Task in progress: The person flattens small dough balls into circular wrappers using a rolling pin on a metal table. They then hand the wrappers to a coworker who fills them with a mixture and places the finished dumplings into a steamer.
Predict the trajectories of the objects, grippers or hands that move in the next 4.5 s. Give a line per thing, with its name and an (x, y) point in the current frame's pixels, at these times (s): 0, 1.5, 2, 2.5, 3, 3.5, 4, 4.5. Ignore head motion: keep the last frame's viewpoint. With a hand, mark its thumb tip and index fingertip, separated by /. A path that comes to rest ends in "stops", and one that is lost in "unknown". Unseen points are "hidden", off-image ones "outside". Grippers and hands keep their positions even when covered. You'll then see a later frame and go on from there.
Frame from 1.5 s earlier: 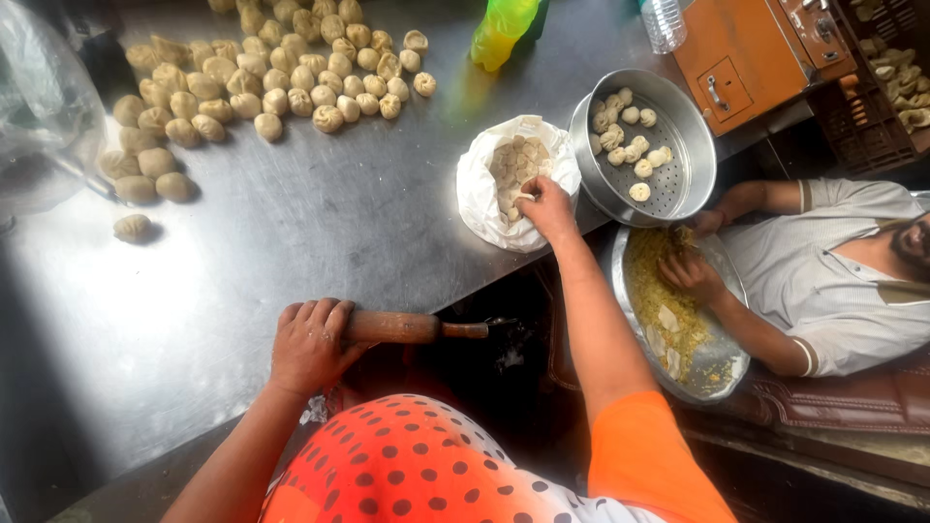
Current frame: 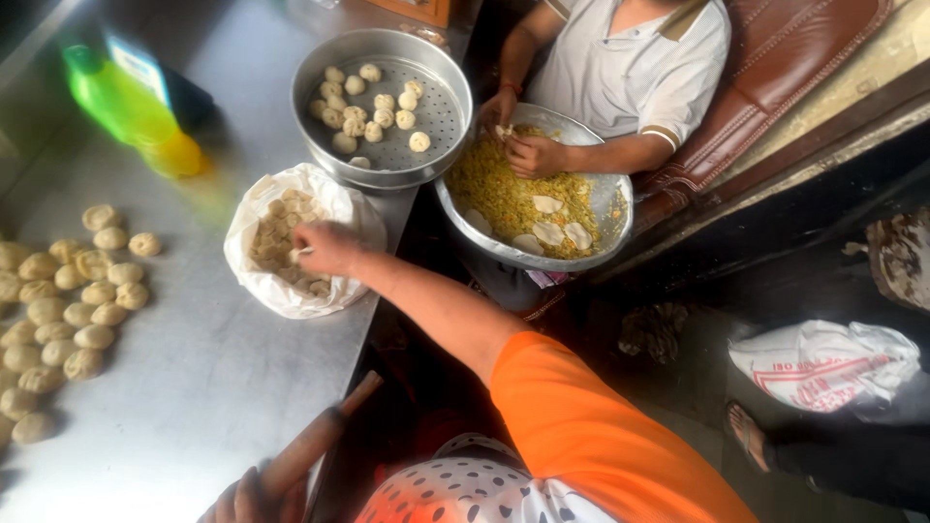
wooden rolling pin: (295, 458) (270, 434) (270, 434) (310, 443) (337, 450) (347, 476) (352, 487) (290, 434)
small dough wrapper: (298, 254) hidden (375, 261) (297, 338) hidden hidden hidden (302, 381)
left hand: (291, 462)/(251, 471) (288, 255)/(288, 248) (247, 372)/(227, 365) (290, 428)/(257, 418) (313, 438)/(280, 431) (327, 462)/(295, 456) (343, 484)/(310, 477) (303, 448)/(264, 443)
right hand: (302, 260)/(301, 253) (320, 251)/(314, 253) (380, 259)/(370, 249) (308, 338)/(295, 331) (321, 412)/(314, 417) (279, 485)/(231, 446) (291, 490)/(245, 448) (312, 399)/(320, 377)

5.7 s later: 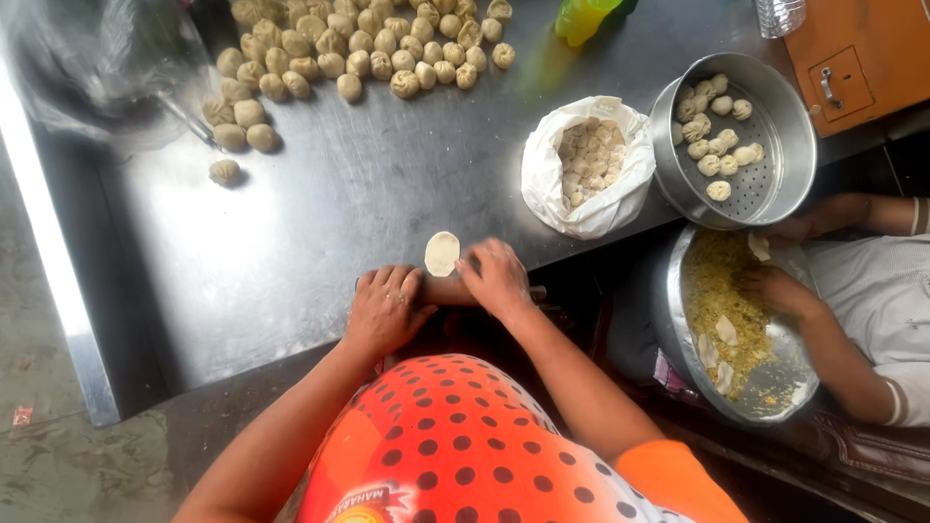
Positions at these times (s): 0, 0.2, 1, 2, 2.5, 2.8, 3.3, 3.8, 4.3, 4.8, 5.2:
wooden rolling pin: (439, 289) (438, 301) (445, 237) (445, 274) (449, 275) (448, 277) (450, 274) (458, 237) (462, 294) (484, 298) (470, 306)
small dough wrapper: (442, 253) (441, 247) (453, 225) (456, 267) (457, 265) (451, 259) (459, 227) (459, 227) (465, 236) (481, 246) (468, 260)
left hand: (432, 310)/(419, 273) (425, 315)/(415, 281) (449, 243)/(422, 187) (442, 288)/(421, 239) (437, 287)/(428, 251) (435, 289)/(429, 260) (428, 285)/(422, 258) (456, 244)/(433, 183) (447, 307)/(439, 270) (469, 304)/(461, 272) (443, 312)/(440, 278)
right hand: (460, 264)/(470, 258) (444, 237)/(452, 225) (468, 239)/(491, 225) (468, 273)/(489, 262) (455, 279)/(461, 261) (458, 258)/(463, 253) (481, 258)/(493, 254) (479, 243)/(501, 231) (470, 223)/(476, 216) (484, 228)/(482, 226) (456, 246)/(459, 238)

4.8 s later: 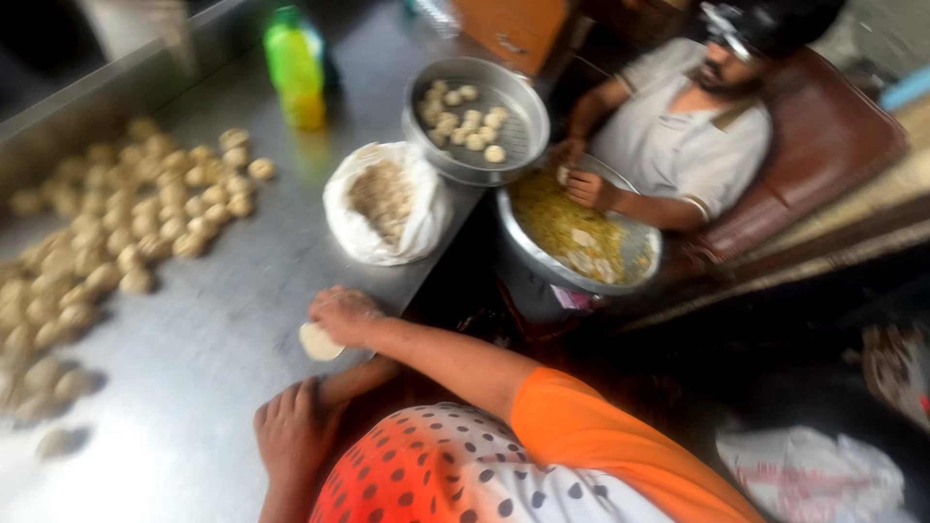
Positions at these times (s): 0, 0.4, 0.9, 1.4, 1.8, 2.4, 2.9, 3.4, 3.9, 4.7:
wooden rolling pin: (343, 386) (339, 401) (293, 427) (269, 423) (261, 393) (268, 413) (256, 419) (260, 415) (236, 374) (255, 385)
small dough wrapper: (321, 340) (315, 362) (534, 248) (556, 262) hidden hidden hidden hidden hidden hidden
small dough wrapper: hidden hidden hidden hidden (366, 211) (267, 316) (238, 381) stops
left hand: (341, 398)/(313, 377) (328, 420)/(303, 395) (290, 441)/(264, 425) (277, 435)/(242, 427) (268, 409)/(223, 402) (268, 431)/(219, 421) (261, 437)/(213, 426) (264, 437)/(216, 425) (230, 366)/(148, 350) (264, 398)/(190, 386)
right hand: (322, 319)/(320, 319) (303, 354)/(303, 345) (527, 241)/(527, 238) (547, 237)/(549, 238) (369, 218)/(364, 207) (283, 305)/(275, 302) (223, 375)/(202, 358) (193, 391)/(166, 358) (244, 347)/(264, 320) (277, 378)/(288, 342)

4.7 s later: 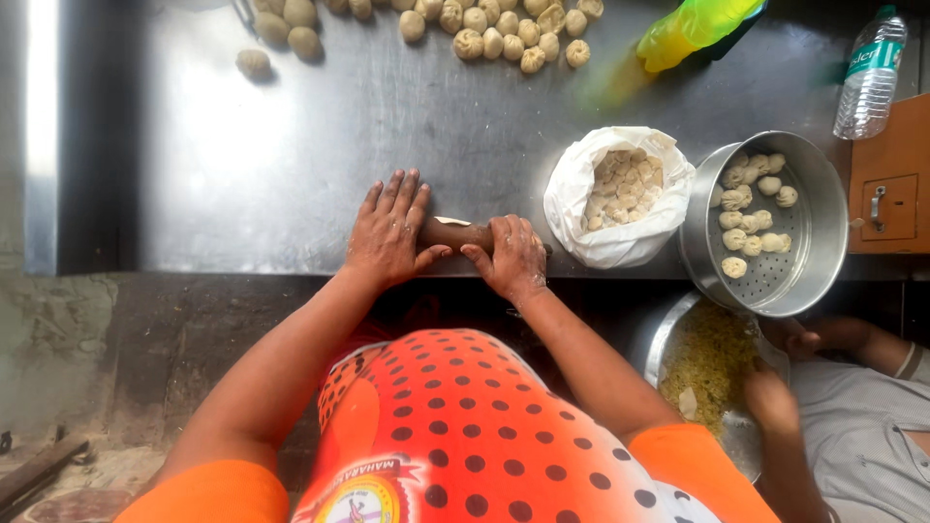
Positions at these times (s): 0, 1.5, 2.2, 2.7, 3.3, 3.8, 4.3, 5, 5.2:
wooden rolling pin: (449, 235) (449, 255) (451, 284) (460, 205) (448, 245) (455, 273) (463, 275) (461, 283) (451, 289)
small dough wrapper: (452, 221) (452, 221) (453, 224) (457, 217) (457, 217) (451, 222) (482, 246) (493, 240) (561, 247)
left hand: (447, 251)/(421, 186) (446, 270)/(427, 219) (433, 297)/(428, 262) (459, 193)/(440, 132) (439, 258)/(418, 205) (440, 287)/(429, 244) (459, 288)/(451, 245) (455, 297)/(448, 251) (444, 300)/(439, 256)
right hand: (465, 248)/(493, 234) (476, 248)/(494, 244) (477, 224)/(477, 221) (477, 190)/(500, 195) (474, 236)/(491, 232) (461, 221)/(463, 212) (576, 290)/(575, 286) (508, 242)/(510, 237) (573, 244)/(570, 241)

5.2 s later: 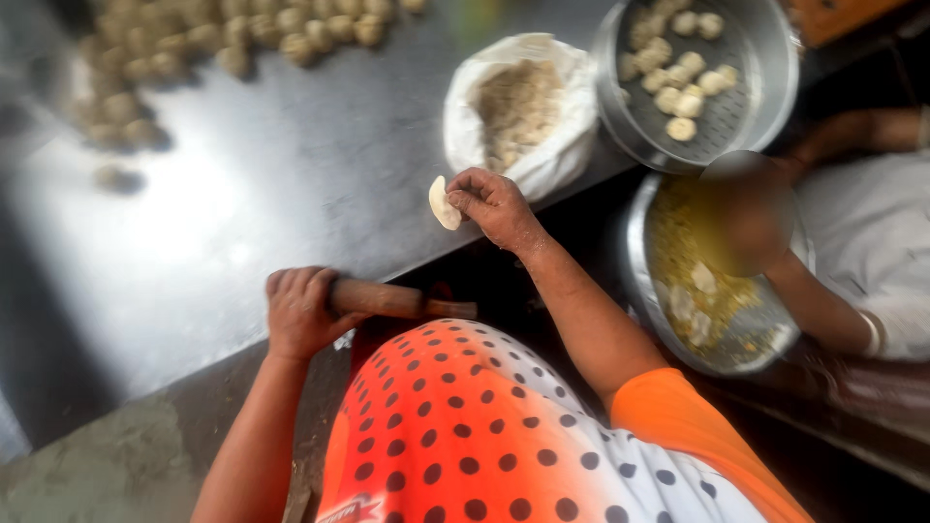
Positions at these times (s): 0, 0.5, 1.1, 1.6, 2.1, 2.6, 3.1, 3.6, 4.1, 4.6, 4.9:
wooden rolling pin: (363, 296) (350, 295) (360, 286) (356, 289) (356, 298) (358, 306) (360, 265) (367, 266) (369, 269) (380, 305) (377, 303)
small dough wrapper: (443, 203) (682, 237) hidden hidden hidden hidden hidden hidden hidden hidden hidden
small dough wrapper: hidden hidden hidden (521, 146) (342, 256) (343, 253) (345, 251) (345, 251) (345, 251) (354, 259) (359, 253)
left hand: (363, 310)/(332, 273) (356, 306)/(326, 282) (365, 297)/(329, 268) (356, 305)/(316, 276) (356, 313)/(315, 280) (357, 321)/(317, 287) (364, 289)/(322, 259) (372, 269)/(317, 217) (370, 287)/(316, 241) (365, 323)/(342, 297) (370, 324)/(340, 294)
right hand: (452, 196)/(449, 193) (679, 231)/(680, 230) (552, 152)/(552, 140) (523, 155)/(524, 138) (355, 255)/(350, 243) (311, 255)/(298, 190) (383, 255)/(393, 227) (387, 265)/(408, 232) (394, 274)/(416, 249) (354, 235)/(361, 225) (385, 240)/(392, 236)

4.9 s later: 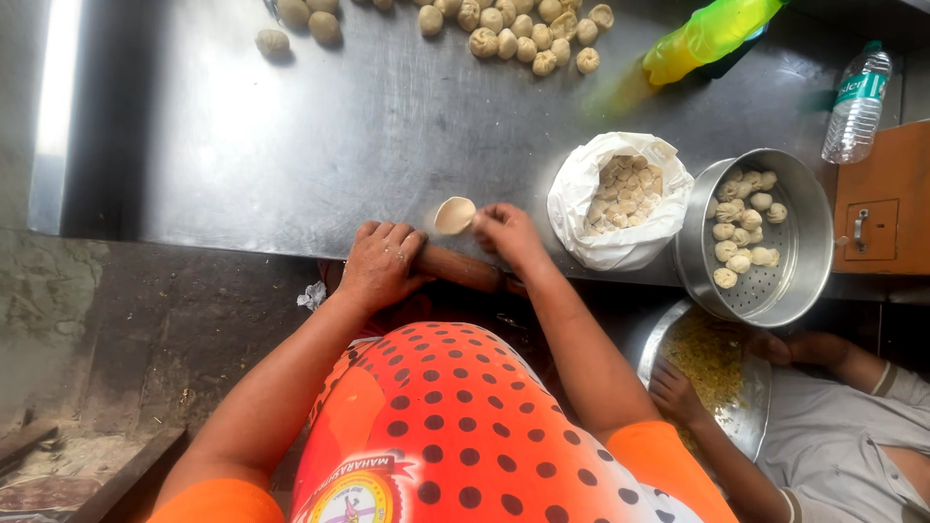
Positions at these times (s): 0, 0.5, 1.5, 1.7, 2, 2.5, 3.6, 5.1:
wooden rolling pin: (446, 264) (458, 190) (449, 259) (446, 259) (447, 261) (451, 220) (467, 278) (488, 262)
small dough wrapper: (453, 215) (453, 208) (451, 206) (449, 208) (454, 219) (453, 202) (464, 231) hidden
left hand: (428, 279)/(421, 239) (463, 175)/(439, 108) (434, 274)/(424, 232) (428, 275)/(421, 233) (427, 275)/(424, 236) (451, 229)/(427, 172) (453, 289)/(450, 247) (479, 268)/(477, 226)
right hand: (476, 218)/(477, 219) (478, 179)/(498, 185) (466, 201)/(471, 187) (456, 190)/(460, 185) (468, 208)/(469, 204) (471, 227)/(492, 212) (472, 221)/(475, 217) (620, 232)/(623, 219)

